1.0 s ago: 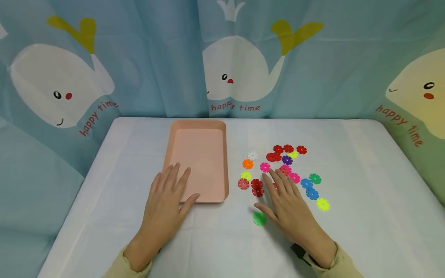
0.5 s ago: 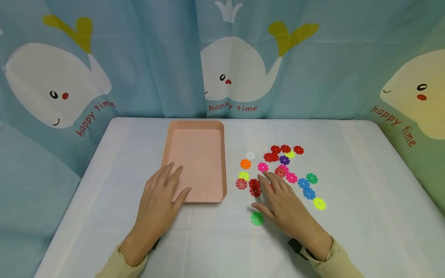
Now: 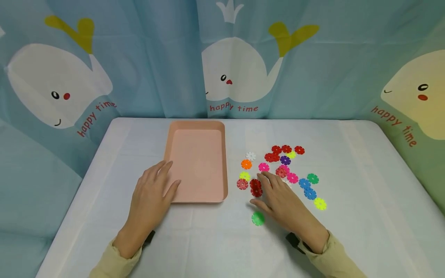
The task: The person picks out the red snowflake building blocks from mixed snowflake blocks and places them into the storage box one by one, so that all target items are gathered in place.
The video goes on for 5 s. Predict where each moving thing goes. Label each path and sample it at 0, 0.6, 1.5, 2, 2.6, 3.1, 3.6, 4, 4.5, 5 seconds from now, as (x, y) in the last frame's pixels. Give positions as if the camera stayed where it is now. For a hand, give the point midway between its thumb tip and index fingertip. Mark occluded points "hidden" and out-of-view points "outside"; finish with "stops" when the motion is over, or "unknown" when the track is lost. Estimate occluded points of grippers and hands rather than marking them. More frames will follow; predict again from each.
red snowflake block: (255, 184) (255, 184) (255, 184) (254, 184) (255, 182) (256, 180) (255, 178) (252, 176) (246, 173) (240, 171)
left hand: (184, 173) (178, 170) (173, 165) stops
right hand: (263, 190) (261, 188) (263, 190) (263, 191) (261, 188) (264, 183) (263, 180) (260, 178) (256, 174) (249, 172)

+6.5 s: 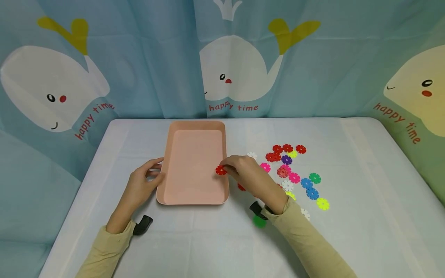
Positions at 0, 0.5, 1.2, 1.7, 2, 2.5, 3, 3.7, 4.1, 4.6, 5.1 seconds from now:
red snowflake block: (221, 171) (212, 172) (205, 174) (204, 177) (203, 179) stops
right hand: (230, 171) (222, 173) (215, 176) (213, 177) (212, 176) (213, 176) (214, 176) (222, 173) (228, 174) (235, 177) (242, 179)

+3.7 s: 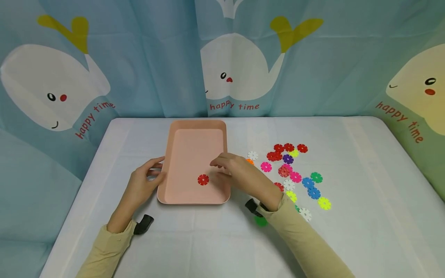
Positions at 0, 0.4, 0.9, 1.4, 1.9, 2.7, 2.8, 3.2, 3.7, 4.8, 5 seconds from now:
red snowflake block: (243, 186) (243, 186) (243, 186) (243, 186) (243, 186) (244, 183) (244, 183) (245, 183) (245, 184) (240, 179) (238, 177)
right hand: (223, 172) (229, 174) (236, 177) (243, 179) (249, 183) (251, 186) (251, 186) (251, 187) (252, 185) (247, 180) (245, 178)

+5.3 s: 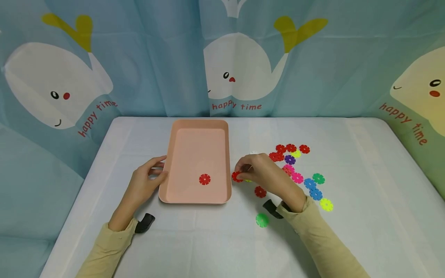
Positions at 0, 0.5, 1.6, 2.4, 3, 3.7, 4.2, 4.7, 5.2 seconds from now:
red snowflake block: (237, 177) (229, 176) (217, 180) (211, 182) stops
right hand: (244, 177) (237, 176) (224, 180) (219, 182) (218, 183) (219, 184) (225, 184) (234, 183) (245, 183)

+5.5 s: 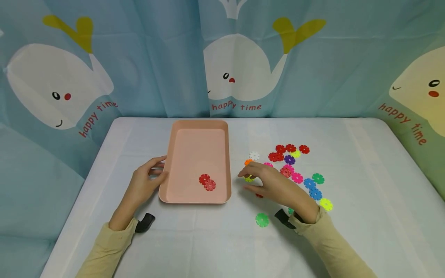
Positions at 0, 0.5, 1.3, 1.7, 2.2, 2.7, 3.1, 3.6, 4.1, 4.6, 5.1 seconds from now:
red snowflake block: (259, 195) (259, 195) (260, 191) (260, 192) (260, 193) (259, 194) (254, 192) (247, 190) (239, 186) (231, 183) (222, 179)
right hand: (250, 185) (259, 189) (265, 193) (265, 195) (265, 196) (263, 198) (258, 194) (252, 191) (243, 186) (234, 184) (227, 181)

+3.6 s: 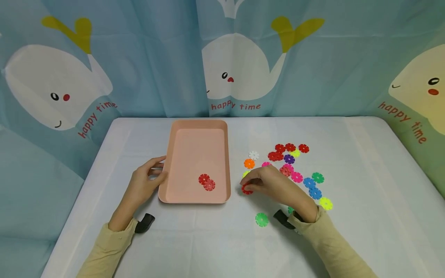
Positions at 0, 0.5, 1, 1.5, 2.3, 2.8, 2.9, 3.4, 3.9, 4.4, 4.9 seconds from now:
red snowflake block: (247, 189) (238, 185) (230, 183) (221, 179) (212, 177) (210, 175) stops
right hand: (251, 191) (242, 186) (234, 183) (227, 180) (218, 176) (215, 176) (215, 175) (214, 173) (214, 171) (215, 173) (218, 177)

